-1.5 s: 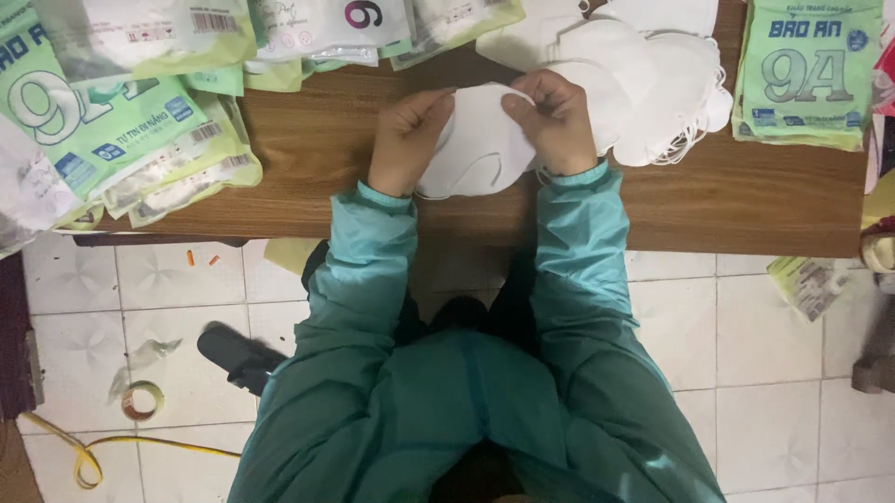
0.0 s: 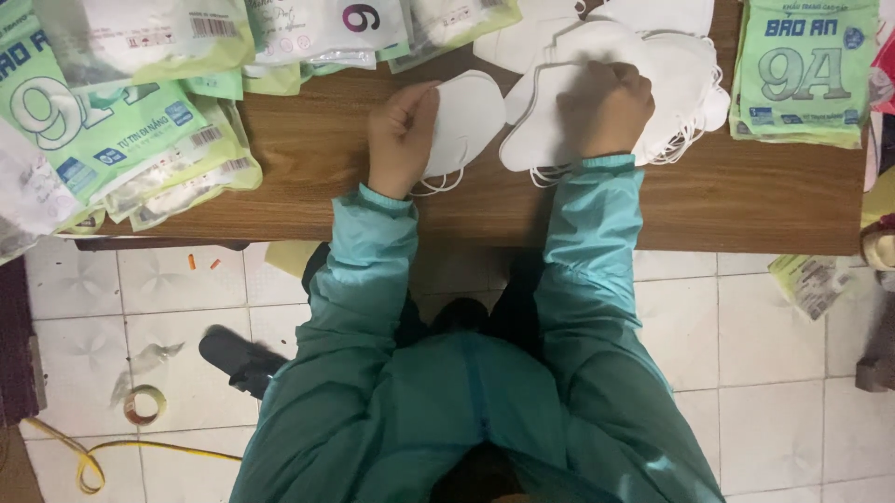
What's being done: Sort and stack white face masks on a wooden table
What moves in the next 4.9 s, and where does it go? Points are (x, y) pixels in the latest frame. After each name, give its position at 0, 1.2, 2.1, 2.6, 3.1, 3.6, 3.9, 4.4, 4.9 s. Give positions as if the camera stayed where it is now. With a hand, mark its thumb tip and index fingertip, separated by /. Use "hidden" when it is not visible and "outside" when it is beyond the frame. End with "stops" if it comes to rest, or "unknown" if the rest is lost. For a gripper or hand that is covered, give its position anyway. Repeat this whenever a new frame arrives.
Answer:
stack of white face masks: (459, 123) (471, 145) (468, 145) (464, 128) (461, 125) (449, 111) (455, 124) (470, 141) (472, 150)
white face mask: (551, 116) (485, 146) hidden hidden hidden hidden hidden hidden hidden
white face mask: hidden (585, 107) (585, 107) (585, 107) (546, 121) (552, 122) (521, 157) (484, 148) (477, 154)
left hand: (432, 95)/(443, 85) (450, 108)/(460, 100) (447, 106)/(457, 97) (432, 105)/(437, 87) (426, 99)/(439, 81) (414, 95)/(416, 73) (430, 102)/(436, 80) (449, 112)/(459, 95) (454, 117)/(470, 101)
right hand: (577, 97)/(589, 68) (501, 105)/(505, 103) (480, 118)/(489, 95) (547, 80)/(549, 75) (568, 107)/(578, 80) (581, 77)/(593, 85) (538, 106)/(547, 109) (507, 97)/(514, 100) (489, 104)/(495, 103)

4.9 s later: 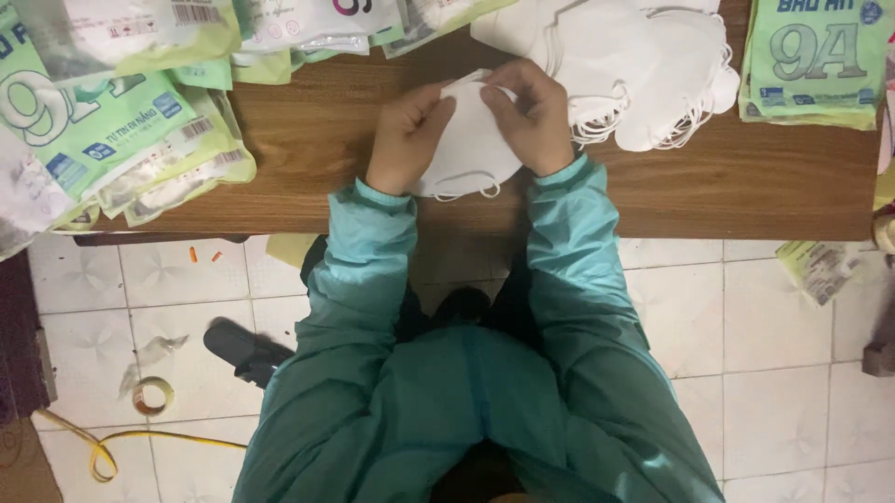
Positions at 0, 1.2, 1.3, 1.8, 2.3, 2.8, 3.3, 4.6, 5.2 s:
stack of white face masks: (468, 136) (457, 109) (456, 108) (440, 107) (468, 113) stops
white face mask: (598, 49) (595, 56) (595, 59) (522, 88) (478, 111) hidden hidden hidden hidden
white face mask: hidden hidden hidden hidden (594, 65) (594, 65) (586, 69) (488, 122) hidden
left hand: (450, 102)/(466, 84) (421, 81)/(431, 66) (423, 81)/(433, 66) (420, 77)/(429, 77) (436, 85)/(443, 68) (432, 86)/(442, 67) (433, 84)/(441, 73) (436, 84)/(442, 69) (439, 85)/(441, 80)
right hand: (485, 86)/(491, 85) (606, 56)/outside (625, 43)/(656, 14) (557, 60)/(562, 52) (507, 76)/(512, 75) (593, 37)/(648, 0) (595, 58)/(650, 8) (503, 84)/(517, 73) (489, 88)/(513, 40)

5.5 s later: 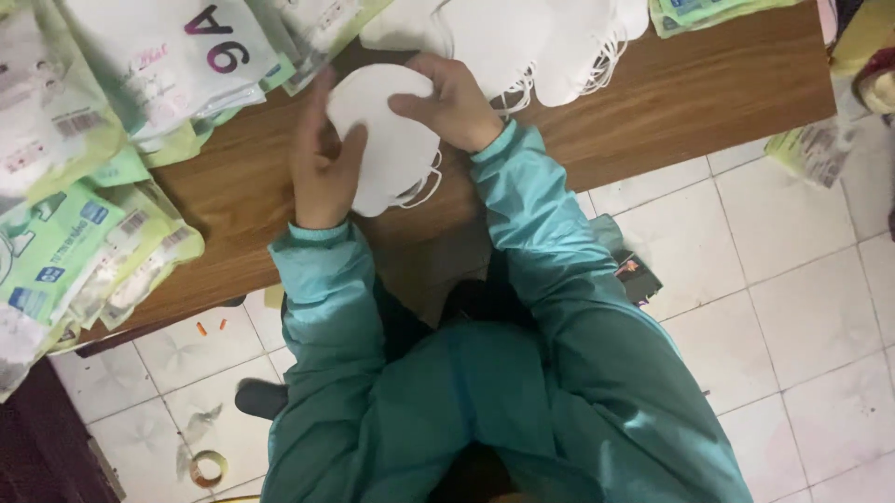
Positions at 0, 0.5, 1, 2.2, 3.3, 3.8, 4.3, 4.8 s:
stack of white face masks: (385, 136) (379, 132) (370, 131) (349, 127) (368, 143) (363, 137) stops
white face mask: (492, 39) (492, 39) (464, 56) (416, 68) hidden hidden hidden hidden
left hand: (357, 125)/(326, 73) (349, 126)/(352, 99) (342, 127)/(346, 101) (323, 114)/(327, 95) (340, 111)/(320, 152) (332, 112)/(331, 142) (329, 111)/(327, 145) (331, 111)/(324, 146)
right hand: (390, 98)/(396, 87) (481, 45)/outside (482, 47)/outside (483, 25)/(485, 12) (476, 44)/outside (491, 33)/outside (499, 19)/outside (497, 2)/outside

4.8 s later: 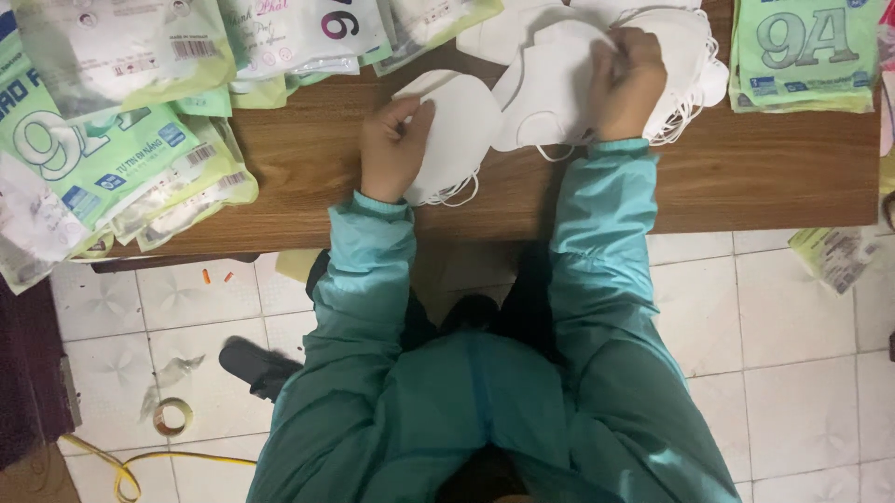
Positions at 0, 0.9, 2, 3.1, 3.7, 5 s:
white face mask: (552, 87) (546, 94) (462, 129) hidden hidden hidden
white face mask: hidden hidden (520, 130) (536, 125) (552, 119) (459, 130)
white face mask: hidden hidden (573, 49) (573, 49) (573, 49) (555, 81)
left hand: (430, 104)/(415, 135) (422, 97)/(420, 124) (424, 98)/(409, 130) (421, 98)/(425, 98) (412, 95)/(424, 104) (429, 105)/(431, 125)
right hand: (605, 42)/(608, 34) (599, 51)/(607, 51) (524, 79)/(524, 71) (557, 102)/(567, 88) (592, 99)/(604, 78) (584, 81)/(612, 50)

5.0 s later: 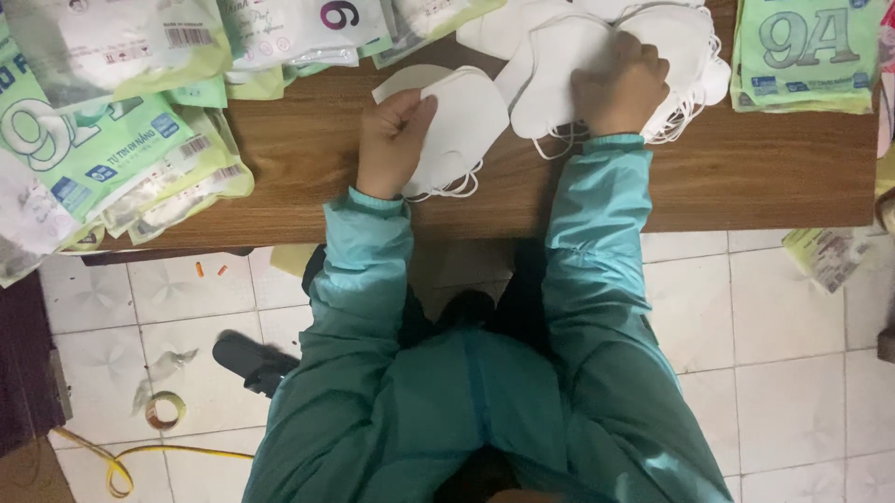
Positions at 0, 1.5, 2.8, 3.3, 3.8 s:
white face mask: (559, 77) (457, 123) hidden hidden hidden
white face mask: hidden (549, 80) (459, 123) hidden hidden
left hand: (432, 100)/(433, 120) (433, 92)/(440, 106) (431, 93)/(441, 93) stops
right hand: (587, 77)/(617, 46) (581, 74)/(590, 58) (473, 113)/(480, 78) (552, 47)/(592, 18) (559, 68)/(606, 19)

